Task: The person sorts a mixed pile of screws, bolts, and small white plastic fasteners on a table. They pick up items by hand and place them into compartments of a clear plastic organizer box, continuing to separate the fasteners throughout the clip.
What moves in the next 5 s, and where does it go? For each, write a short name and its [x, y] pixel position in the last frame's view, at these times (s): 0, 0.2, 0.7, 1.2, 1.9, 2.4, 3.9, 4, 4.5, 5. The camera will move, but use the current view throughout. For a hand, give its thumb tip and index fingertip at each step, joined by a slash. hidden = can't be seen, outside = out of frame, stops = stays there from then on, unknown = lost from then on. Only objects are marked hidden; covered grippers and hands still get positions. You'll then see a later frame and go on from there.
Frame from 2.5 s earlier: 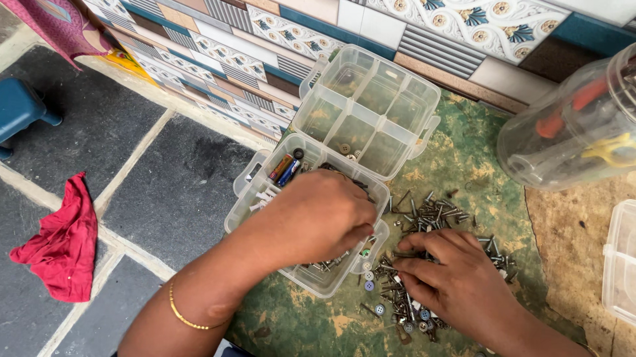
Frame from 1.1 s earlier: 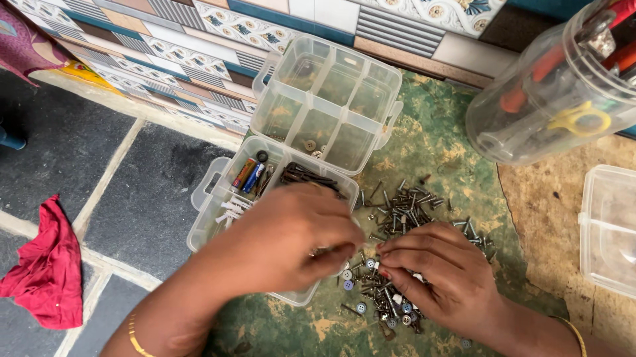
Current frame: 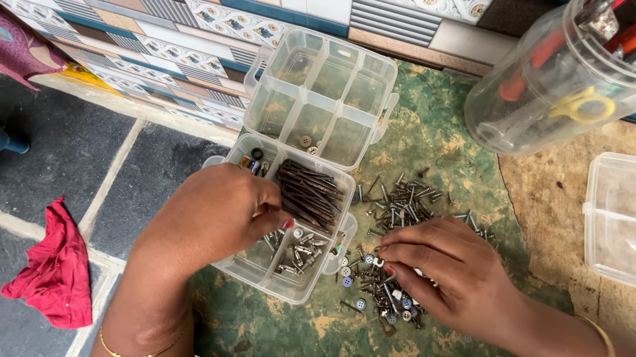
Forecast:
pile of screws and white clips: [412, 243] [412, 243] [412, 243] [423, 254] [428, 250] [427, 252] [424, 258] [423, 257] [413, 271] [408, 270]
left hand: [285, 221]/[275, 212] [308, 216]/[284, 216] [353, 224]/[342, 217] [342, 215]/[337, 205] [345, 217]/[337, 208] [344, 217]/[337, 208] [342, 223]/[349, 207] [345, 222]/[344, 209] [345, 222]/[342, 210] [348, 221]/[347, 205]
right hand: [395, 270]/[392, 255] [414, 356]/[386, 326] [402, 318]/[373, 290] outside/[339, 338] [346, 334]/[333, 280] [347, 310]/[344, 266] [359, 289]/[363, 218] [364, 293]/[364, 225] [403, 259]/[402, 239] [390, 264]/[373, 243]

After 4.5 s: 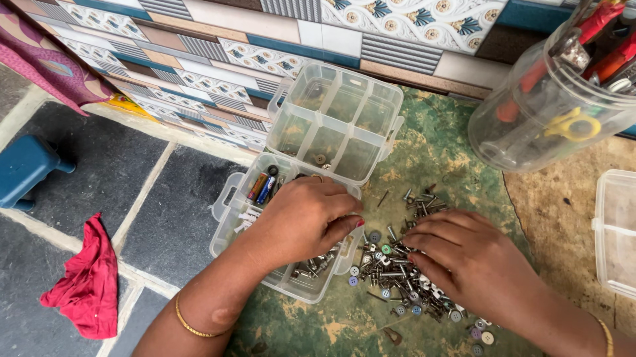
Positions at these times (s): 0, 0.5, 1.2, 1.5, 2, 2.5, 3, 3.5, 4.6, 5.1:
grey button: [375, 236] hidden hidden hidden hidden [404, 266] [411, 256] [372, 220] [305, 159] [318, 172]
left hand: [357, 225]/[354, 215] [360, 224]/[359, 210] [349, 214]/[350, 189] [349, 216]/[350, 192] [352, 208]/[358, 186] [393, 280]/[386, 266] [388, 266]/[390, 253] [357, 231]/[362, 218] [297, 168]/[296, 157] [308, 178]/[311, 172]
right hand: [411, 262]/[410, 243] [400, 267]/[384, 247] [397, 263]/[390, 254] [397, 266]/[396, 253] [406, 256]/[410, 244] [411, 267]/[418, 254] [423, 261]/[428, 250] [412, 262]/[425, 237] [418, 252]/[422, 236] [411, 257]/[412, 244]

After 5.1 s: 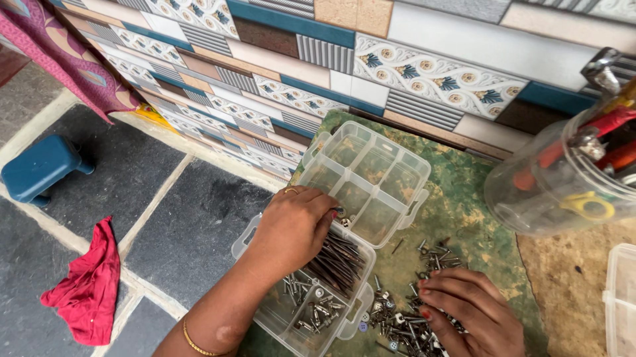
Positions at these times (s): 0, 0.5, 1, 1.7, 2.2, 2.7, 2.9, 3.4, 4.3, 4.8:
pile of screws and white clips: [417, 305] [417, 305] [417, 305] [436, 307] [437, 306] [438, 298] stops
grey button: [339, 209] [350, 199] stops
right hand: [422, 304]/[425, 292] [425, 306]/[426, 291] [475, 280]/[465, 262] [486, 356]/[449, 353] [460, 321]/[439, 305] [466, 329]/[437, 313] [484, 355]/[470, 339] outside outside outside/[483, 356]

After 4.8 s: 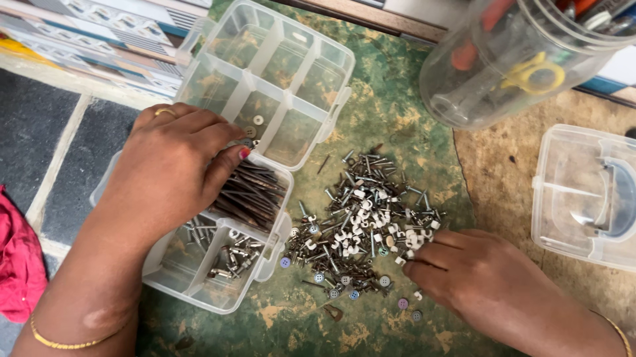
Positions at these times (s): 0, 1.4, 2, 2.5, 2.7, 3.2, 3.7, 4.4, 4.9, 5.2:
green button: hidden [383, 293] hidden hidden hidden hidden [264, 129] stops
left hand: [240, 153]/[239, 136] [365, 308]/[350, 283] [354, 296]/[343, 295] [273, 184]/[257, 182] [247, 128]/[235, 129] [250, 119]/[230, 127] [326, 256]/[332, 233] [325, 250]/[335, 229] [323, 250]/[337, 226] [337, 256]/[346, 239]
right hand: [430, 292]/[420, 273] [401, 289]/[413, 279] [403, 283]/[415, 278] [419, 239]/[414, 224] [419, 237]/[416, 217] [427, 232]/[425, 211] [397, 260]/[403, 247] [398, 270]/[396, 256] [394, 268]/[390, 251] [388, 270]/[395, 258]

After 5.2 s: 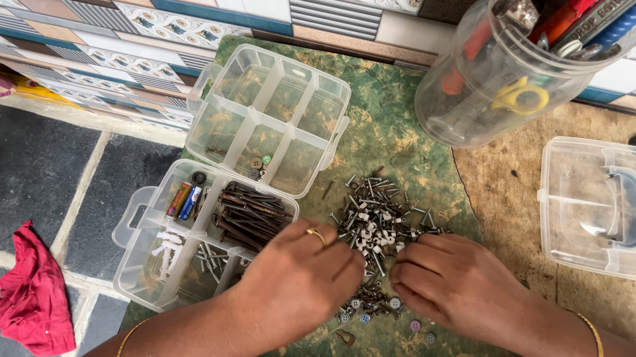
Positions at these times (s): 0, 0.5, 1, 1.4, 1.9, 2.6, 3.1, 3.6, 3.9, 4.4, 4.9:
cream button: hidden hidden [248, 172] [238, 139] [245, 144] hidden hidden [261, 149] stops
light grey button: [395, 302] [395, 302] [395, 302] [395, 302] [395, 302] [395, 302] [395, 302] [395, 303] [388, 306] [374, 310] hidden
left hand: [340, 281]/[347, 263] [348, 315]/[357, 290] [246, 178]/[228, 188] [236, 150]/[226, 152] [242, 152]/[238, 146] [237, 155]/[224, 173] [251, 157]/[227, 171] [318, 287]/[322, 275] [322, 300]/[327, 281] [338, 334]/[343, 308] [350, 337]/[346, 324]
right hand: [394, 292]/[399, 279] [383, 305]/[387, 292] [386, 296]/[380, 282] [386, 297]/[378, 281] [388, 297]/[379, 280] [389, 296]/[379, 280] [394, 287]/[388, 274] [400, 320]/[400, 304] [404, 326]/[410, 313] [384, 308]/[383, 300] [378, 308]/[380, 308]

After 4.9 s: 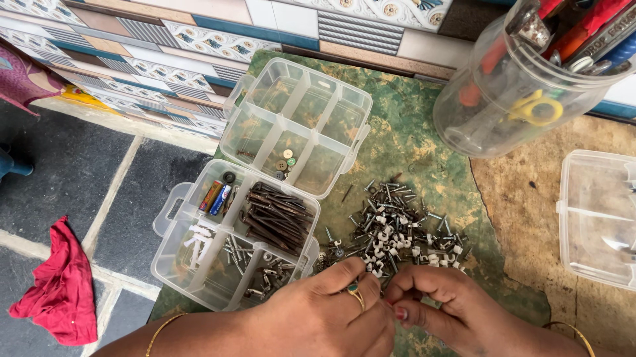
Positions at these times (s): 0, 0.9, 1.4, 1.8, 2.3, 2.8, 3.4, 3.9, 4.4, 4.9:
purple button: [431, 330] [431, 330] [431, 328] [430, 329] [424, 321] [416, 309] hidden hidden hidden [285, 171]
dark grey button: [447, 342] [447, 342] [447, 342] [447, 342] [447, 342] [447, 342] [447, 342] [447, 342] [439, 343] [431, 344]
left hand: [370, 330]/[366, 318] [280, 163]/[270, 169] [296, 182]/[295, 163] [383, 314]/[384, 292] [381, 318]/[394, 297] [389, 327]/[397, 314] [355, 267]/[361, 272] [281, 156]/[277, 158] [293, 164]/[289, 153] [368, 307]/[379, 289]
right hand: [396, 309]/[398, 308] [415, 300]/[400, 291] [439, 334]/[430, 317] [443, 345]/[455, 335] [440, 341]/[444, 330] [427, 313]/[431, 302] [427, 300]/[420, 284] [440, 315]/[432, 307] [469, 354]/[473, 342] [458, 354]/[460, 339]

